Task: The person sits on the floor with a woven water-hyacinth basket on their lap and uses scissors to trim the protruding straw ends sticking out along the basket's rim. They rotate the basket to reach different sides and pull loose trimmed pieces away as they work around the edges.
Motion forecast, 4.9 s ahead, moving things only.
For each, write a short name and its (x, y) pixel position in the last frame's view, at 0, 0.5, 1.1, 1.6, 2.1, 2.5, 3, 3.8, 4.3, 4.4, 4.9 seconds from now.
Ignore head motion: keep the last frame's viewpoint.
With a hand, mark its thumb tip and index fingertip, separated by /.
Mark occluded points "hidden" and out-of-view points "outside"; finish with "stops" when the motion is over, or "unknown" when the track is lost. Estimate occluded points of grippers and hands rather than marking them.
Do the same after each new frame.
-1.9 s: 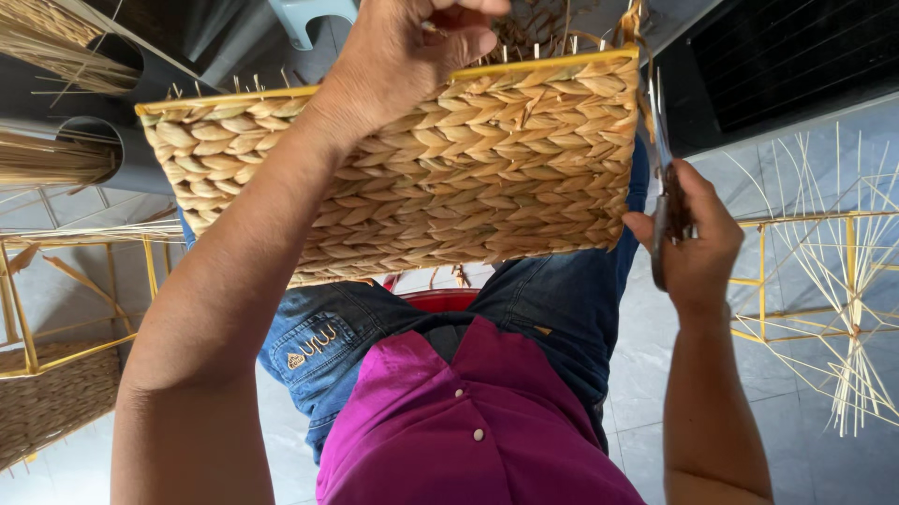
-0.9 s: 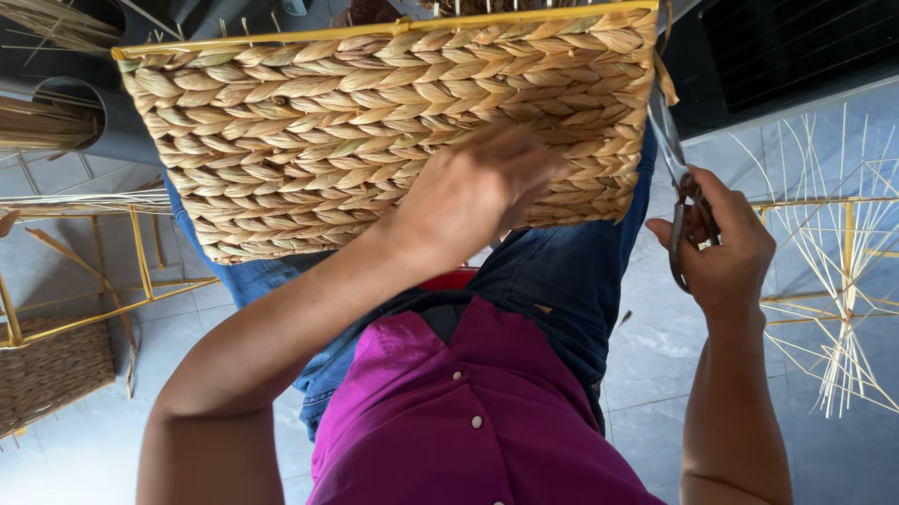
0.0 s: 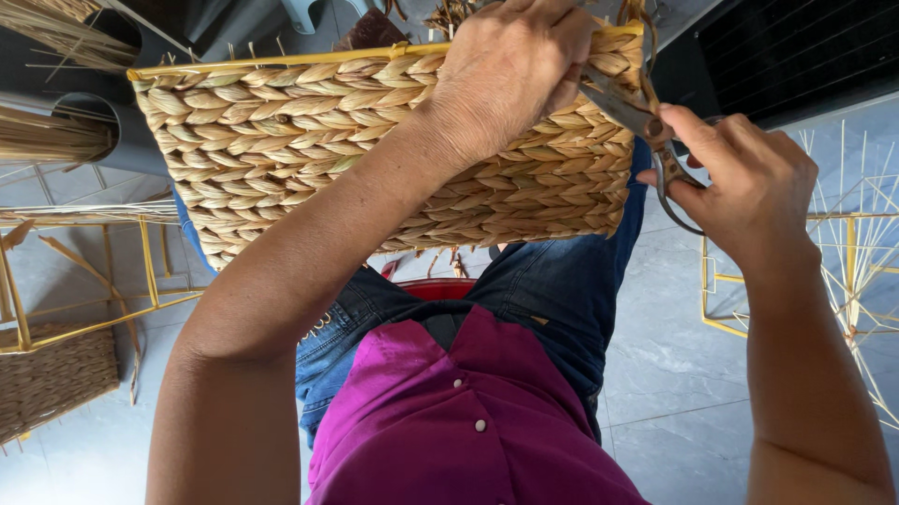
metal scissors: (655, 132) (659, 148) (678, 177) (665, 199) (653, 196) (670, 212) (637, 250) (650, 241) (659, 218) (659, 212) (660, 191)
right hand: (637, 178)/(670, 116) (642, 180)/(667, 121) (637, 207)/(668, 161) (624, 230)/(663, 180) (614, 232)/(653, 182) (628, 241)/(669, 194) (626, 282)/(624, 230) (625, 271)/(637, 222) (620, 256)/(668, 203) (623, 251)/(670, 197) (636, 226)/(678, 177)

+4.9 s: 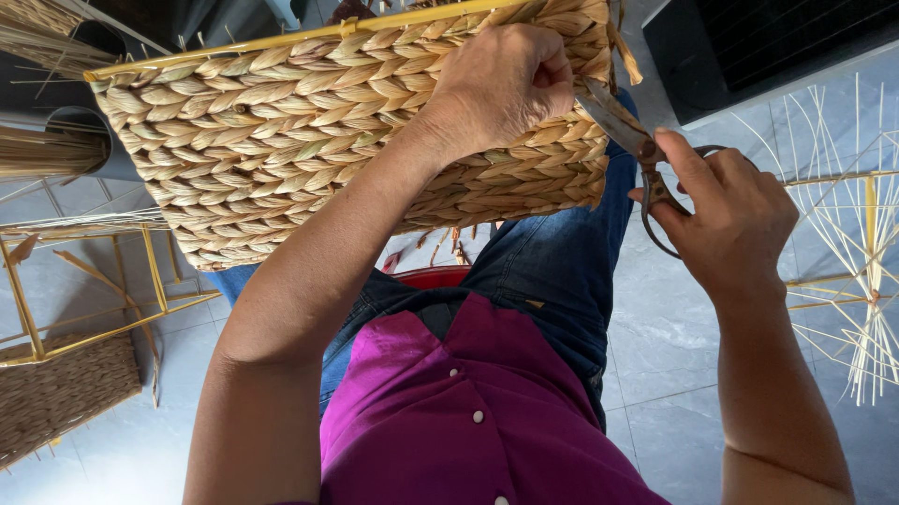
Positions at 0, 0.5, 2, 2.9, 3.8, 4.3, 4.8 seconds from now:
metal scissors: (649, 151) (655, 162) (648, 213) (641, 215) (644, 224) (648, 227) (654, 233)
left hand: (564, 92)/(553, 87) (555, 87)/(542, 83) (526, 51)/(509, 25) (573, 28)/(556, 44) (569, 58)/(551, 87) (570, 57)/(556, 77) (576, 54)/(566, 74)
right hand: (628, 192)/(667, 135) (624, 208)/(656, 149) (626, 262)/(655, 187) (624, 267)/(644, 187) (633, 277)/(650, 196) (650, 286)/(654, 206) (652, 288)/(658, 205)

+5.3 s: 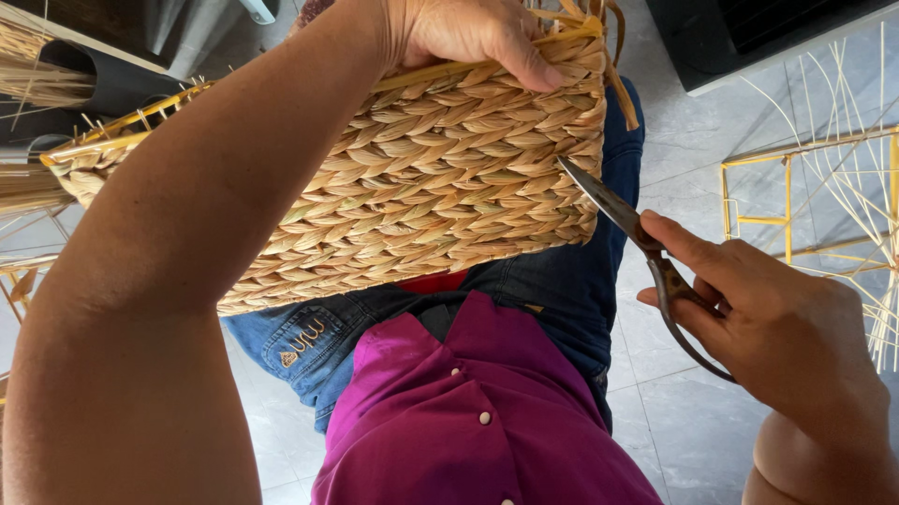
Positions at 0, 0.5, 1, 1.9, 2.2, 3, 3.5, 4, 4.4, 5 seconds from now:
metal scissors: (650, 245) (654, 234) (663, 249) (646, 215) (648, 219) (661, 209) (643, 200) (634, 195) (686, 203) (667, 201)
left hand: (559, 101)/(551, 96) (542, 123)/(541, 103) (552, 152)/(540, 127) unknown
right hand: (656, 308)/(656, 221) (651, 296)/(660, 217) (656, 302)/(672, 224) (639, 269)/(647, 188) (646, 277)/(650, 196) (678, 270)/(653, 182) (687, 262)/(645, 188) (681, 249)/(636, 181) (700, 261)/(674, 171) (678, 261)/(655, 170)

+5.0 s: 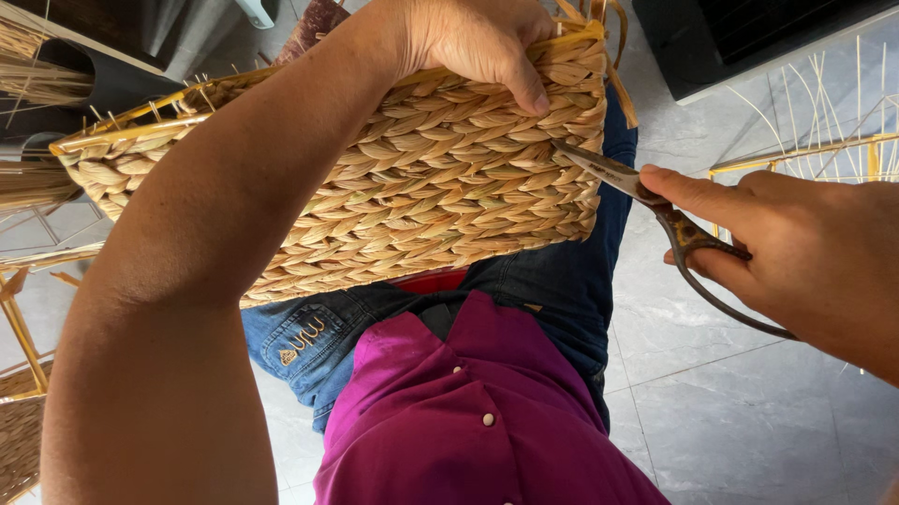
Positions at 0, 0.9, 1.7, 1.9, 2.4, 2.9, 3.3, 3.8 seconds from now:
woven water-hyacinth basket: (365, 171) (370, 171) (369, 173) (368, 174) (365, 169) (371, 180) (370, 196) (372, 207)
metal scissors: (660, 203) (685, 209) (664, 203) (660, 202) (631, 196) (667, 204) (587, 226) (586, 240)
left hand: (542, 117)/(550, 87) (543, 114)/(556, 91) (546, 117)/(558, 87) (544, 117)/(556, 90) (548, 111)/(557, 83) (497, 60)/(511, 68) (486, 111)/(518, 97) (508, 108)/(518, 100)
right hand: (671, 261)/(648, 174) (690, 272)/(677, 183) (692, 273)/(668, 183) (678, 269)/(661, 180) (661, 224)/(633, 166) (646, 260)/(658, 171) (570, 246)/(582, 191) (573, 259)/(577, 201)

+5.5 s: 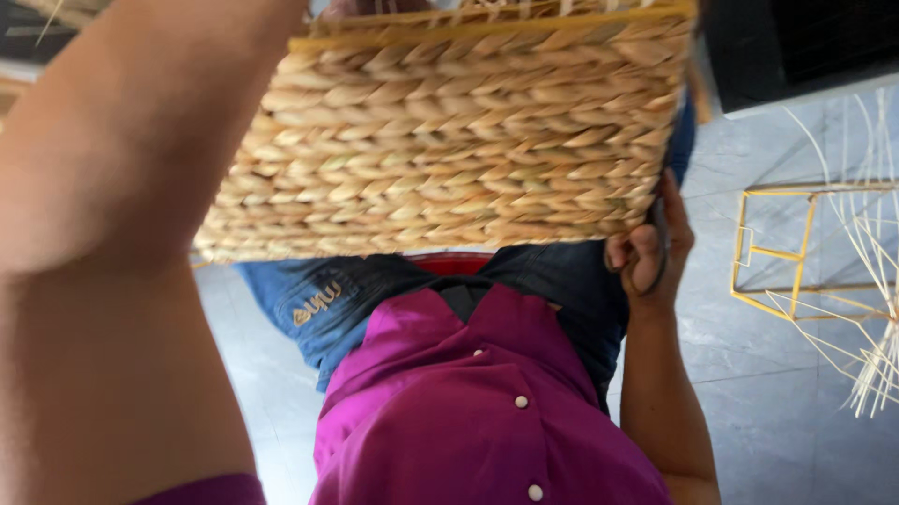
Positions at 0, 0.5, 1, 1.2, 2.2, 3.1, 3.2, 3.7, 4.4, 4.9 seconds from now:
woven water-hyacinth basket: (428, 137) (480, 94) (493, 73) (504, 55) (439, 80) (467, 45) (466, 35) (463, 43) (421, 37) (423, 34)
metal scissors: (657, 224) (665, 209) (680, 208) (687, 206) (525, 161) (779, 77) (850, 17) outside (474, 6) (435, 21)
left hand: (480, 46)/outside outside unknown
right hand: (646, 233)/(659, 168) (683, 174)/(682, 119) (709, 173)/(691, 126) (713, 174)/(701, 122) (565, 192)/(507, 154) (741, 98)/(785, 48) (804, 41)/outside outside (506, 66)/outside (490, 55)/outside

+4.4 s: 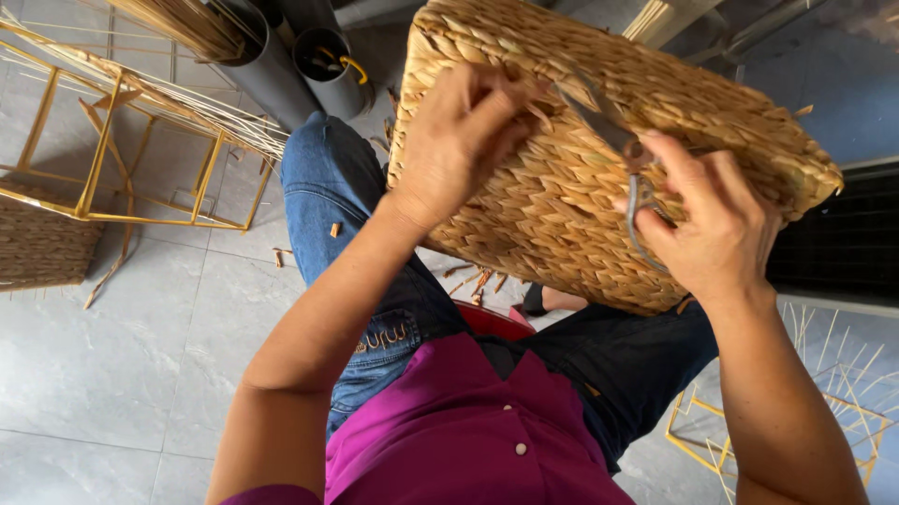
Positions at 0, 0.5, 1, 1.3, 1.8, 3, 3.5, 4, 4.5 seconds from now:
woven water-hyacinth basket: (597, 154) (599, 153) (596, 155) (603, 160) (599, 160) (570, 167) (562, 171) (567, 176) (573, 177)
metal scissors: (632, 151) (597, 147) (582, 143) (668, 157) (639, 156) (747, 228) (669, 226) (659, 217) (668, 220)
left hand: (521, 128)/(523, 97) (509, 81)/(505, 72) (486, 58)/(488, 50) (535, 138)/(527, 117) (549, 112)/(536, 106) (434, 119)/(430, 84) (599, 155)/(598, 145) (608, 150)/(600, 146) (569, 130)/(579, 113)
right hand: (628, 198)/(653, 140) (617, 185)/(613, 132) (599, 188)/(600, 125) (671, 196)/(687, 151) (656, 203)/(653, 144) (711, 236)/(761, 214) (672, 264)/(689, 225) (661, 259)/(676, 208) (659, 247)/(683, 213)

